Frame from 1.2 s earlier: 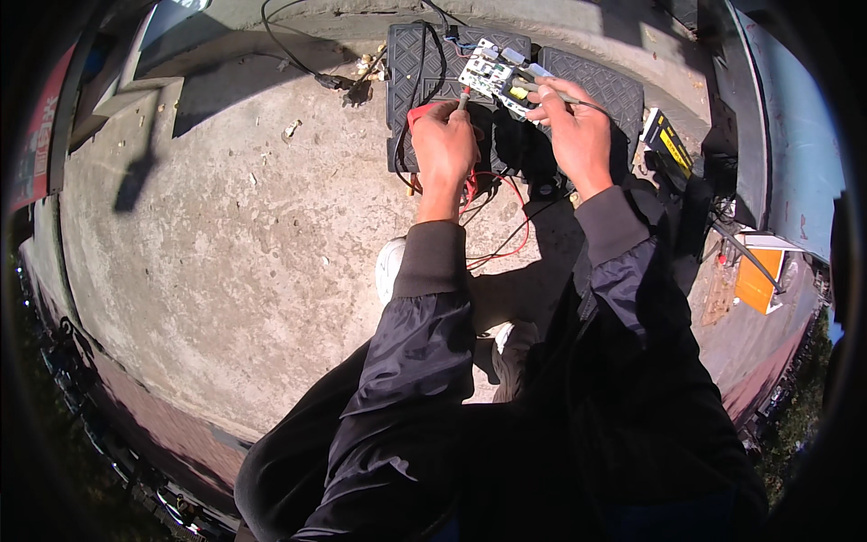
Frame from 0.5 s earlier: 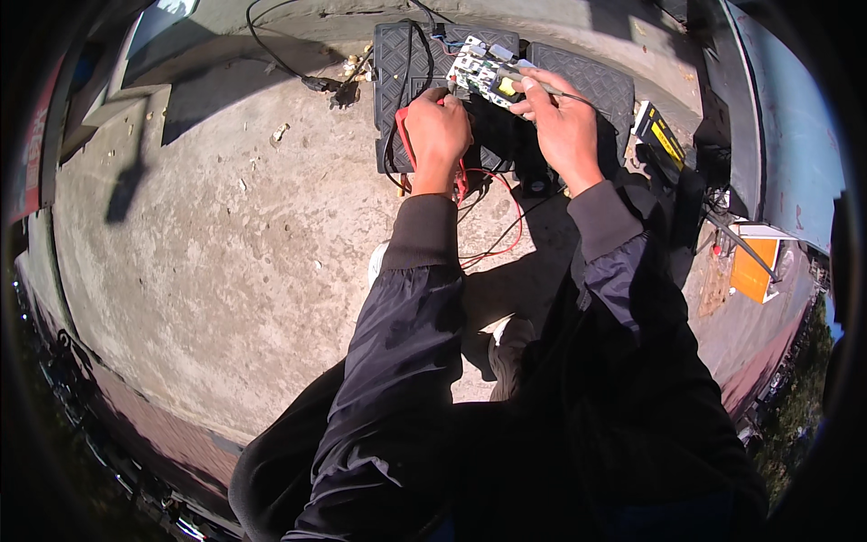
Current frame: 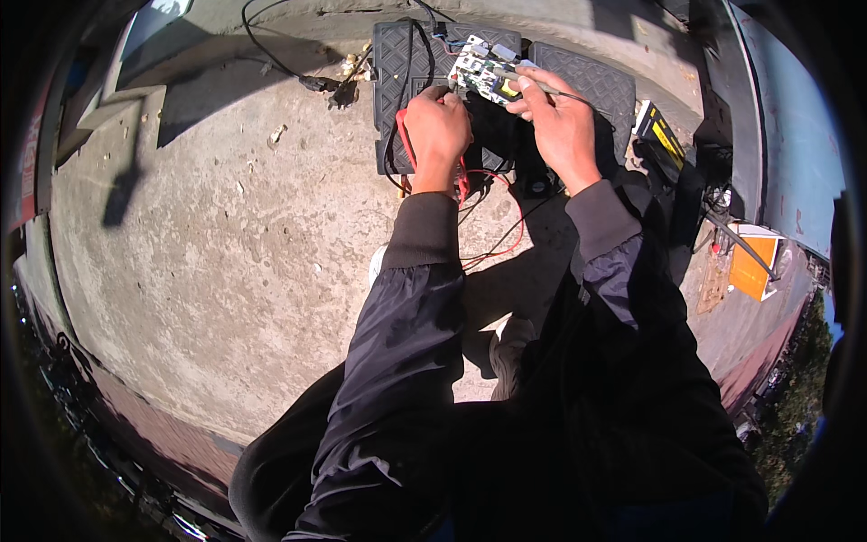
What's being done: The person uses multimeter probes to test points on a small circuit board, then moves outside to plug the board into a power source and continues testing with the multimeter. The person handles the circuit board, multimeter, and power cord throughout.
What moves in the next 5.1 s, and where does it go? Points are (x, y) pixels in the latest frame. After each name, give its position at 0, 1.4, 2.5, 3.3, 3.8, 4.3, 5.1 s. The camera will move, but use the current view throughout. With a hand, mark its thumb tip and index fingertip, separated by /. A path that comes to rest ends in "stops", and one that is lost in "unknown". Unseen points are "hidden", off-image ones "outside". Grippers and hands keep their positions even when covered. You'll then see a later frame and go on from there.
red-tipped multimeter probe: (451, 93) (445, 93) (460, 94) (526, 108) (550, 111) (600, 127) (591, 148)
gray multimeter probe with black lead: (524, 77) (501, 67) (518, 67) (593, 97) (595, 104) (629, 126) (628, 128)
left hand: (449, 97)/(454, 95) (445, 99)/(452, 99) (457, 103)/(456, 96) (517, 120)/(519, 123) (539, 121)/(554, 124) (602, 117)/(629, 134) (587, 151)/(600, 160)
right hand: (523, 81)/(518, 71) (498, 67)/(492, 65) (514, 65)/(512, 60) (607, 99)/(593, 89) (616, 107)/(599, 95) (621, 119)/(610, 119) (650, 128)/(634, 122)

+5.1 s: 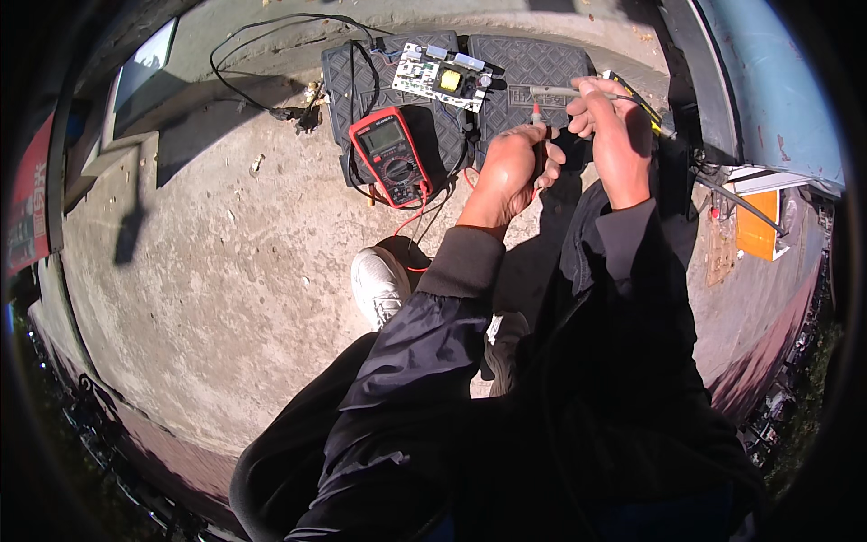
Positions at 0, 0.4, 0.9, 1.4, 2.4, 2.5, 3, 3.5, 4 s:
red-tipped multimeter probe: (538, 123) (538, 124) (532, 123) (523, 125) (471, 124) (472, 125) (471, 125) (431, 126) (448, 126)
gray multimeter probe with black lead: (564, 92) (566, 90) (559, 88) (550, 85) (553, 85) (546, 84) (544, 79) (560, 77) (564, 78)
left hand: (535, 127)/(550, 134) (536, 126)/(556, 137) (531, 126)/(549, 136) (522, 127)/(540, 137) (477, 127)/(485, 138) (477, 128)/(485, 138) (475, 132)/(483, 137) (433, 128)/(443, 136) (451, 135)/(455, 133)
right hand: (584, 85)/(572, 86) (584, 83)/(574, 82) (575, 81)/(566, 80) (567, 79)/(560, 77) (553, 79)/(562, 85) (547, 78)/(553, 84) (547, 77)/(542, 75) (567, 78)/(558, 73) (573, 79)/(563, 74)

